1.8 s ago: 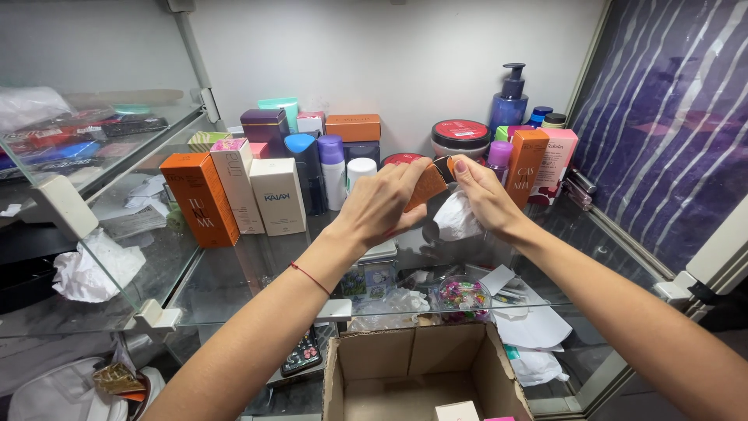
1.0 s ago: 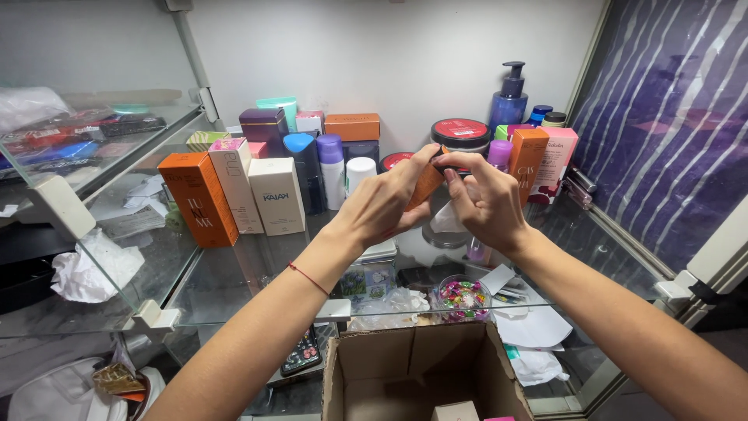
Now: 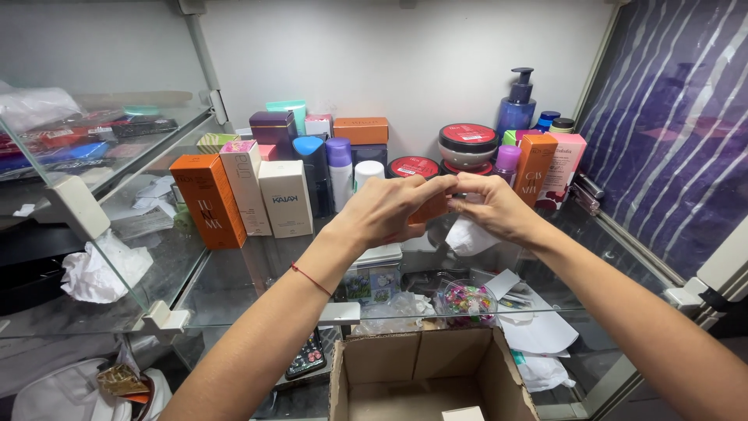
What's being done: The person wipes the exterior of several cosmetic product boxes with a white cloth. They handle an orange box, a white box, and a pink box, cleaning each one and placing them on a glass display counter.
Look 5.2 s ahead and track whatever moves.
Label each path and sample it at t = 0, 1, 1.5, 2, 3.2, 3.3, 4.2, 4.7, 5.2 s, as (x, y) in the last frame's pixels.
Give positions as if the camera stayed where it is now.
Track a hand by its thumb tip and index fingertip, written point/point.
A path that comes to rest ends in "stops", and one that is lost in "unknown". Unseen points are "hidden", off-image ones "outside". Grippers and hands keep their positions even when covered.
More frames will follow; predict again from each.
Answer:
white cloth: (470, 235) (517, 182) (487, 211) (521, 142) (447, 151) (425, 170) (448, 149) (412, 184) (431, 173)
orange Castanha carton: (430, 207) (431, 224) (421, 232) stops
orange tube with black cap: hidden (489, 173) (459, 195) (441, 178) (415, 192) (416, 165) (412, 188) (409, 153) (415, 153)
left hand: (416, 221)/(448, 179) (428, 242)/(431, 204) (464, 225)/(461, 178) (447, 194)/(446, 160) (393, 144)/(440, 174) (382, 138)/(430, 172) (413, 146)/(436, 170) (399, 140)/(433, 142) (402, 136)/(428, 156)
right hand: (442, 204)/(433, 198) (526, 123)/(529, 132) (467, 158)/(475, 160) (519, 152)/(549, 121) (452, 175)/(424, 169) (438, 192)/(411, 189) (452, 175)/(429, 163) (413, 210)/(394, 207) (433, 200)/(411, 195)

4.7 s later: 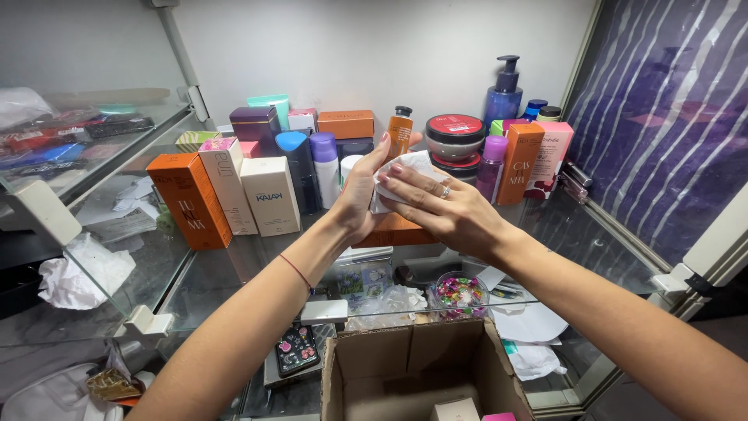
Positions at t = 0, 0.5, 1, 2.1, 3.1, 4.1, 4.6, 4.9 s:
white cloth: (401, 179) (420, 167) (446, 132) (467, 157) (505, 179) (493, 180) (479, 199) (473, 207)
orange Castanha carton: (403, 230) (403, 230) (403, 230) (403, 230) (421, 228) (417, 191) stops
orange tube with black cap: (397, 146) (404, 146) (408, 165) (412, 165) (470, 168) (457, 171) (438, 178) hidden
left hand: (386, 133)/(421, 135) (390, 129)/(417, 149) (438, 173)/(432, 169) (419, 179)/(416, 151) (442, 245)/(438, 214) (434, 207)/(432, 161) (433, 203)/(432, 162) (437, 204)/(432, 169)
right hand: (402, 205)/(383, 202) (422, 194)/(400, 189) (451, 155)/(427, 138) (449, 151)/(466, 149) (522, 137)/(506, 145) (483, 149)/(485, 145) (460, 178)/(464, 172) (441, 198)/(441, 182)

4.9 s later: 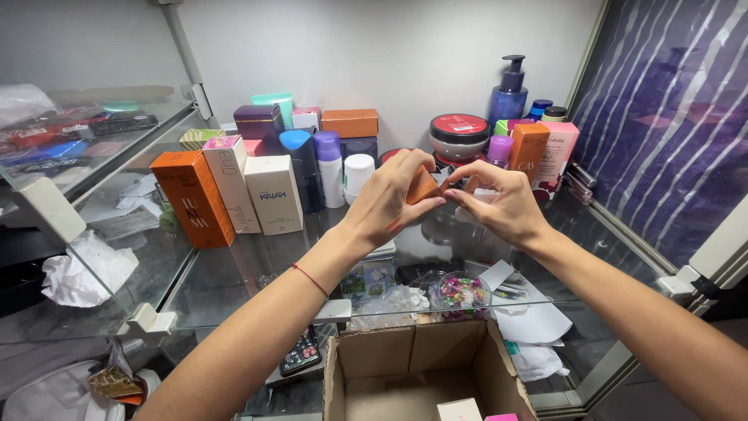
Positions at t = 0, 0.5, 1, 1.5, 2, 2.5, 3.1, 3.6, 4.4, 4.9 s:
white cloth: (477, 205) (480, 202) (474, 206) (476, 202) (471, 205) (466, 212) (475, 156) (443, 168) (406, 214) (431, 157)
orange Castanha carton: (422, 186) (428, 193) (423, 189) (425, 186) (423, 187) (419, 187) (433, 182) (407, 209) (402, 170) (412, 196)
left hand: (440, 202)/(436, 167) (444, 212)/(450, 173) (441, 204)/(435, 171) (443, 200)/(439, 162) (443, 202)/(438, 169) (444, 201)/(438, 168) (457, 194)/(452, 168) (426, 163)/(427, 145) (378, 129)/(396, 130) (412, 147)/(438, 156)
right hand: (444, 195)/(444, 180) (450, 191)/(454, 167) (443, 193)/(438, 182) (447, 185)/(443, 171) (447, 185)/(441, 179) (441, 195)/(432, 183) (473, 159)/(480, 143) (454, 186)/(433, 180) (422, 236)/(402, 234) (413, 239)/(422, 162)

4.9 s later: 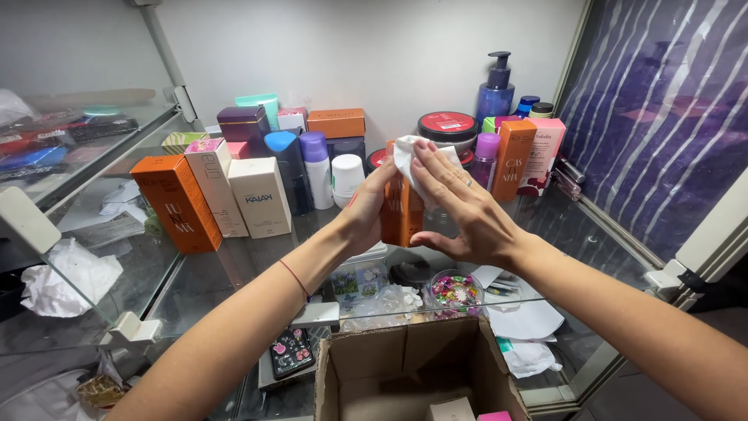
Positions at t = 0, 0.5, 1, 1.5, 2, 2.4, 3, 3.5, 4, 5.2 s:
white cloth: (418, 159) (409, 220) (421, 207) (398, 223) (436, 157) (466, 176) (438, 166) (472, 164) (491, 164) (503, 164)
orange Castanha carton: (401, 199) (389, 169) (385, 163) (398, 174) (410, 196) (412, 180) (401, 165) (444, 163) (454, 165) (470, 164)
left hand: (399, 149)/(427, 158) (363, 132)/(402, 144) (356, 126)/(403, 129) (385, 140)/(420, 148) (407, 153)/(435, 164) (426, 171)/(406, 138) (423, 173)/(392, 143) (418, 172)/(395, 146) (417, 173)/(401, 151) (415, 177)/(407, 155)
right hand: (403, 243)/(409, 164) (429, 248)/(405, 244) (410, 244)/(400, 245) (408, 249)/(388, 250) (442, 187)/(419, 174) (479, 152)/(459, 136) (415, 150)/(400, 128) (448, 147)/(440, 127) (464, 145)/(457, 125) (483, 140)/(469, 129)

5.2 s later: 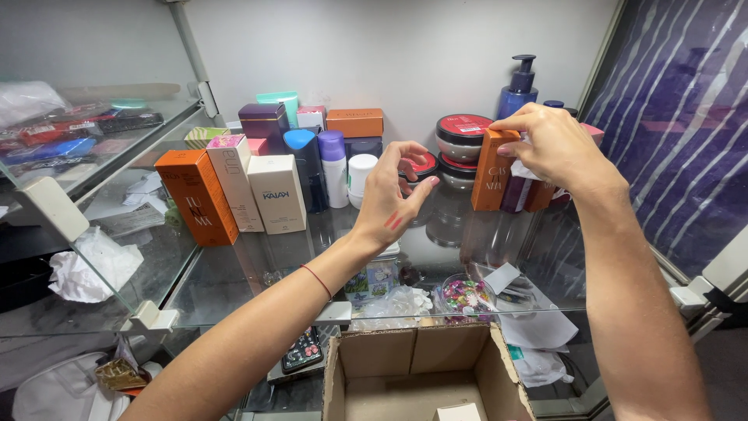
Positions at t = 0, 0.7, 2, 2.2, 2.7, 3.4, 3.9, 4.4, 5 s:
white cloth: (525, 170) (536, 151) (528, 187) (486, 201) hidden hidden hidden hidden (442, 217)
orange Castanha carton: (493, 170) (507, 150) stops
small pinkish-white carton: hidden hidden outside outside outside (440, 400) (415, 179) (405, 194) (413, 197)
left hand: (434, 180)/(427, 157) (435, 181)/(428, 158) (435, 193)/(436, 184) (448, 203)/(447, 201) outside/(422, 402) (411, 420)/(415, 385) (420, 196)/(404, 168) (412, 211)/(405, 181) (422, 213)/(419, 163)
right hand: (505, 144)/(490, 132) (499, 136)/(511, 114) (501, 151)/(540, 180) (472, 181)/(495, 197) (438, 208)/(459, 207) (440, 204)/(458, 207) (424, 204)/(420, 148) (428, 197)/(419, 175) (417, 195)/(415, 183)

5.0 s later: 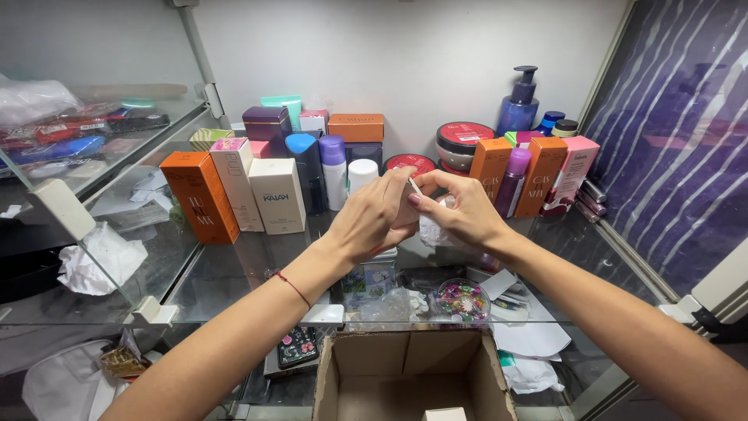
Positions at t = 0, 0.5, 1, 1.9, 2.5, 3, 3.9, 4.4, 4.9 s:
white cloth: (434, 223) (436, 225) (444, 221) (435, 233) (436, 232) (438, 232) (456, 211) (462, 216) (441, 233)
small pinkish-white carton: (406, 203) (405, 203) (408, 201) (404, 201) (401, 202) (403, 192) (404, 197) (406, 225) hidden
white oval bottle: hidden hidden hidden hidden hidden hidden (441, 167) (451, 174) (422, 189)
left hand: (416, 218)/(415, 169) (411, 222)/(411, 167) (413, 227)/(408, 184) (414, 221)/(416, 175) (409, 221)/(410, 168) (399, 196)/(430, 175) (408, 207)/(418, 160) (411, 247)/(408, 182) (424, 221)/(426, 187)
right hand: (410, 201)/(410, 189) (414, 194)/(404, 187) (438, 166)/(422, 185) (425, 193)/(409, 190) (421, 199)/(405, 183) (415, 204)/(417, 196) (445, 164)/(446, 169) (465, 156)/(457, 160) (427, 182)/(425, 176)

